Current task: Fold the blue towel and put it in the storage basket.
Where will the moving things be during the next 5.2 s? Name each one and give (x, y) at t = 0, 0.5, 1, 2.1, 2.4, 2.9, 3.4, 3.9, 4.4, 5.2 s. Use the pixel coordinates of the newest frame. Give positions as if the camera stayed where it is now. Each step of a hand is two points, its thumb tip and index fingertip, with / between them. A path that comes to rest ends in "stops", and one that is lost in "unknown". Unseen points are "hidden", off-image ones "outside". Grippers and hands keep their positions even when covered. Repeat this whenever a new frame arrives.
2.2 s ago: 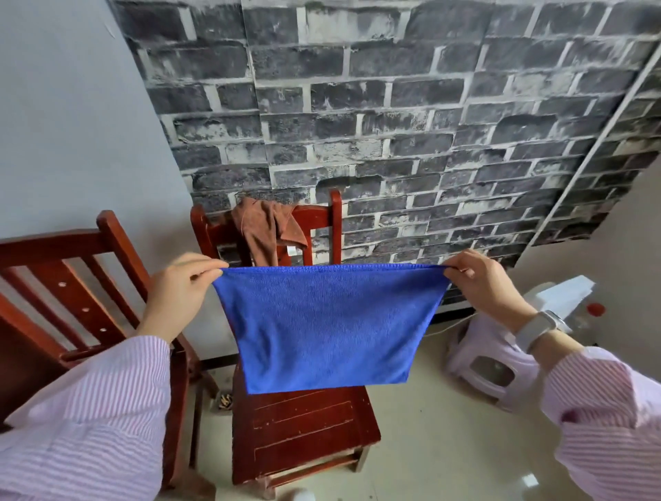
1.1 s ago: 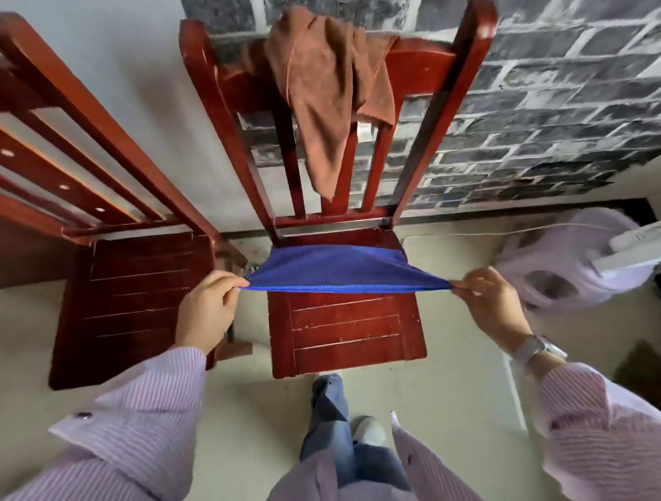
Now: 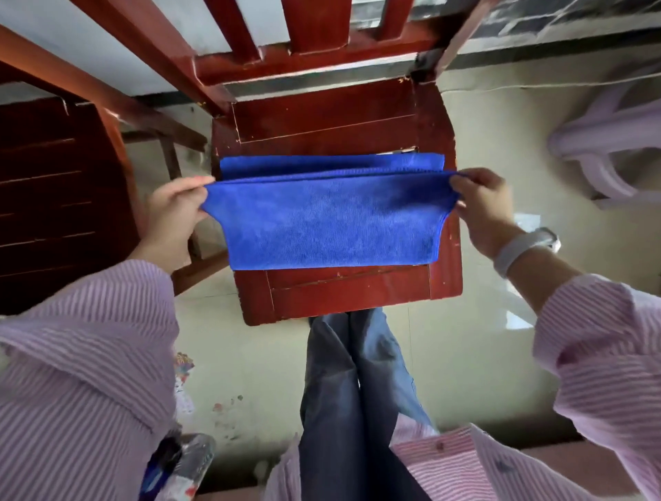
blue towel: (333, 214) (333, 211) (332, 211) (337, 216) (327, 220) (328, 220) (333, 218) (341, 215) (345, 215) (298, 217)
left hand: (204, 193)/(215, 180) (220, 167)/(225, 155) (224, 169)/(220, 165) (291, 277)/(289, 253) (273, 191)/(275, 172) (275, 175)/(272, 177) (266, 169)/(266, 153) (329, 205)/(322, 168) (349, 232)/(344, 189) (296, 237)/(284, 230)
right hand: (450, 185)/(451, 179) (439, 159)/(436, 154) (435, 197)/(434, 196) (383, 282)/(373, 263) (349, 202)/(335, 181) (326, 160)/(324, 160) (340, 163)/(342, 146) (431, 168)/(432, 144) (432, 193)/(433, 187) (348, 167)/(336, 163)

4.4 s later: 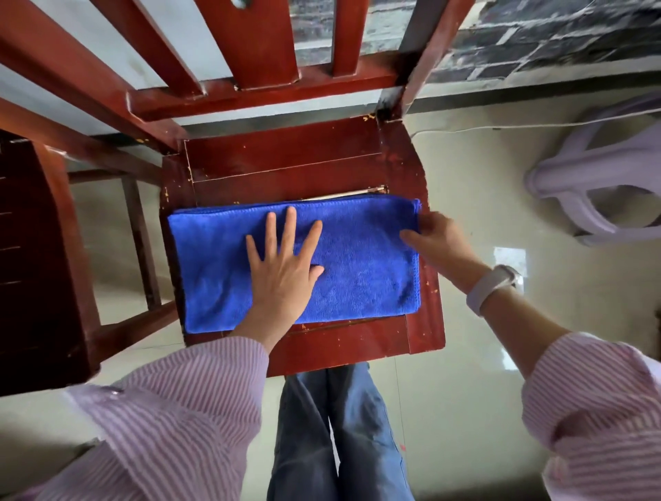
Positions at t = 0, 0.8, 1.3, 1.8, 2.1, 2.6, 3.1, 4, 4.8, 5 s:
blue towel: (310, 258) (251, 263) (249, 263) (246, 268) (235, 272) (230, 277) (238, 268) (288, 229) (289, 245) (287, 243)
left hand: (316, 277)/(310, 230) (249, 287)/(238, 278) (252, 293)/(241, 302) (239, 311)/(234, 303) (237, 324)/(233, 314) (179, 326)/(184, 318) (185, 304)/(182, 297) (271, 233)/(271, 196) (235, 198)/(229, 186) (246, 188)/(251, 195)
right hand: (404, 234)/(405, 228) (307, 208)/(294, 203) (267, 189)/(267, 182) (245, 214)/(248, 210) (232, 230)/(219, 228) (174, 224)/(178, 217) (272, 251)/(294, 238) (287, 271)/(290, 234) (342, 252)/(344, 268) (337, 241)/(338, 252)

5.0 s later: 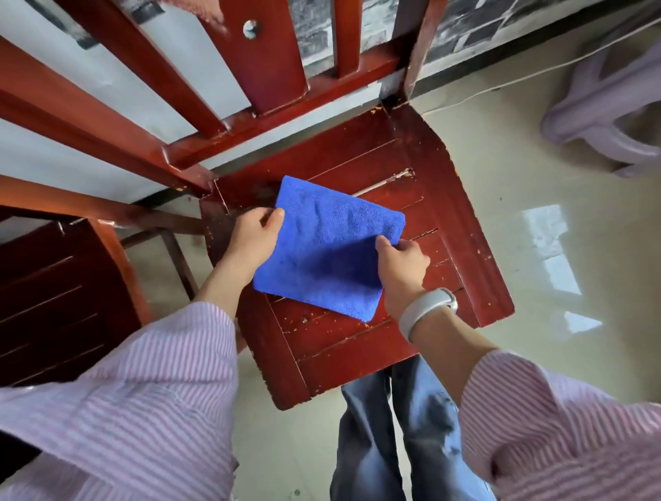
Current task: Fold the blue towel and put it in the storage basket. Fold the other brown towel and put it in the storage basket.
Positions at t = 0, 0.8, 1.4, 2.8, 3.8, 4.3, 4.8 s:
blue towel: (328, 248) outside hidden hidden hidden hidden hidden
left hand: (280, 206)/(284, 212) outside unknown
right hand: (376, 234)/(379, 245) outside unknown

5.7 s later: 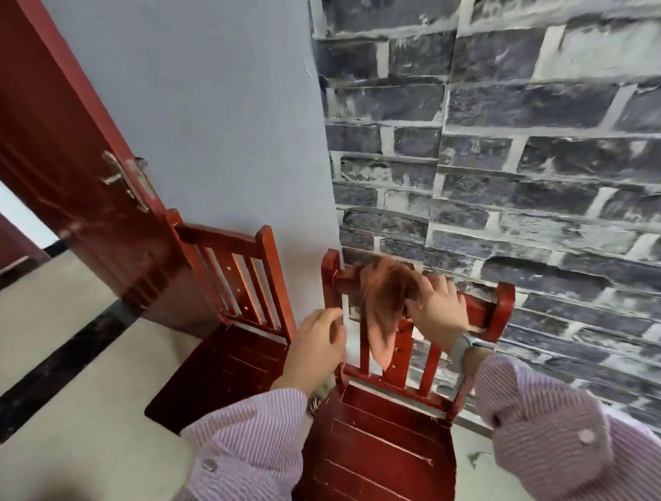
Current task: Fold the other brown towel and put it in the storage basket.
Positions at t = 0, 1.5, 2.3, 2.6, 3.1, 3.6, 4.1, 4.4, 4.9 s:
brown towel: (384, 300) (477, 358) (539, 452) (476, 412) (535, 463) (492, 469) (474, 392) (443, 376) (419, 391)
left hand: (341, 321)/(341, 306) (514, 222)/(536, 221) (554, 332)/(563, 342) (517, 293)/(528, 302) (529, 353)/(532, 368) (552, 344)/(559, 358) (485, 315)/(498, 314) (427, 284)/(420, 284) (459, 328)/(440, 335)
right hand: (409, 298)/(414, 267) (559, 352)/(562, 357) (586, 363)/(592, 348) (607, 430)/(610, 452) (578, 366)/(579, 369) (580, 453)/(586, 448) (460, 418)/(469, 421) (519, 400)/(515, 394) (511, 332)/(519, 330)

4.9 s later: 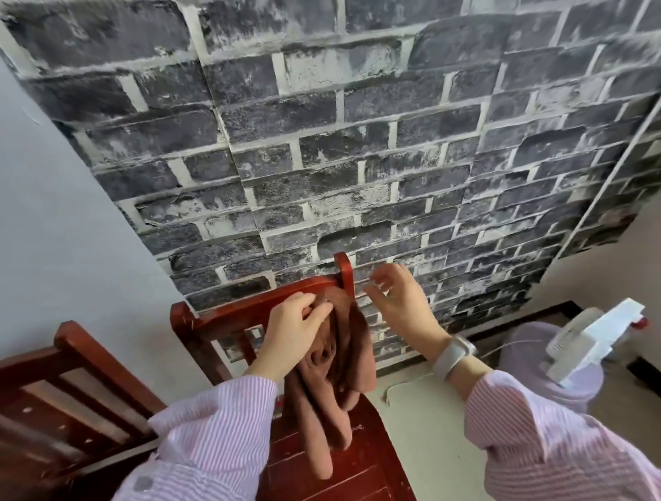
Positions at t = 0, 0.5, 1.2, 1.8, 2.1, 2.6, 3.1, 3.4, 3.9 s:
brown towel: (330, 372) (328, 355) (325, 371) (346, 368) (340, 378) (329, 378) (333, 371) (331, 370) (317, 400)
left hand: (330, 304)/(320, 319) (328, 291)/(324, 311) (286, 347)/(256, 356) (263, 325)/(256, 329) (256, 338)/(247, 337) (255, 346)/(261, 336) (242, 338)/(247, 320) (236, 351)/(242, 333) (232, 354)/(238, 336)
right hand: (363, 285)/(366, 280) (352, 319)/(350, 307) (397, 313)/(392, 316) (399, 305)/(414, 314) (402, 326)/(399, 315) (429, 328)/(419, 323) (432, 318)/(420, 301) (429, 318)/(416, 319) (409, 369)/(407, 367)

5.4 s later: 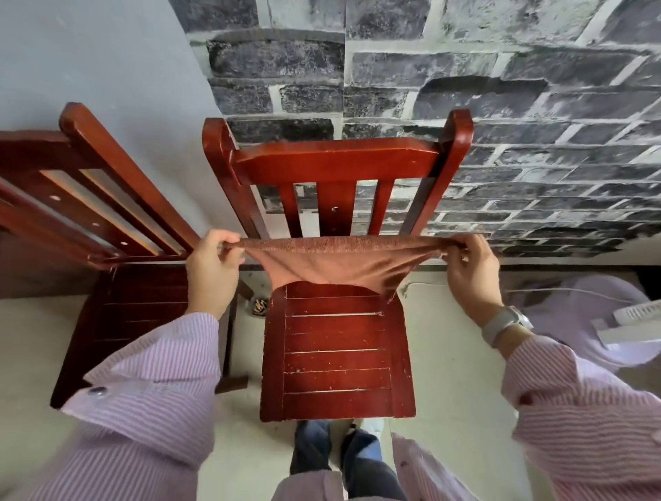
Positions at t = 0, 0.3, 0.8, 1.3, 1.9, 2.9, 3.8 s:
brown towel: (339, 261) (336, 322) (338, 361) (339, 357) (337, 359) stops
left hand: (237, 252)/(239, 241) (252, 360)/(254, 354) (272, 433)/(273, 430) (288, 332)/(290, 325) (309, 309)/(304, 307) (307, 318)/(308, 319) (287, 319)/(285, 317)
right hand: (454, 249)/(449, 245) (428, 359)/(422, 350) (403, 442)/(393, 435) (390, 350)/(384, 344) (383, 311)/(382, 307) (375, 312)/(373, 305) (398, 312)/(396, 313)

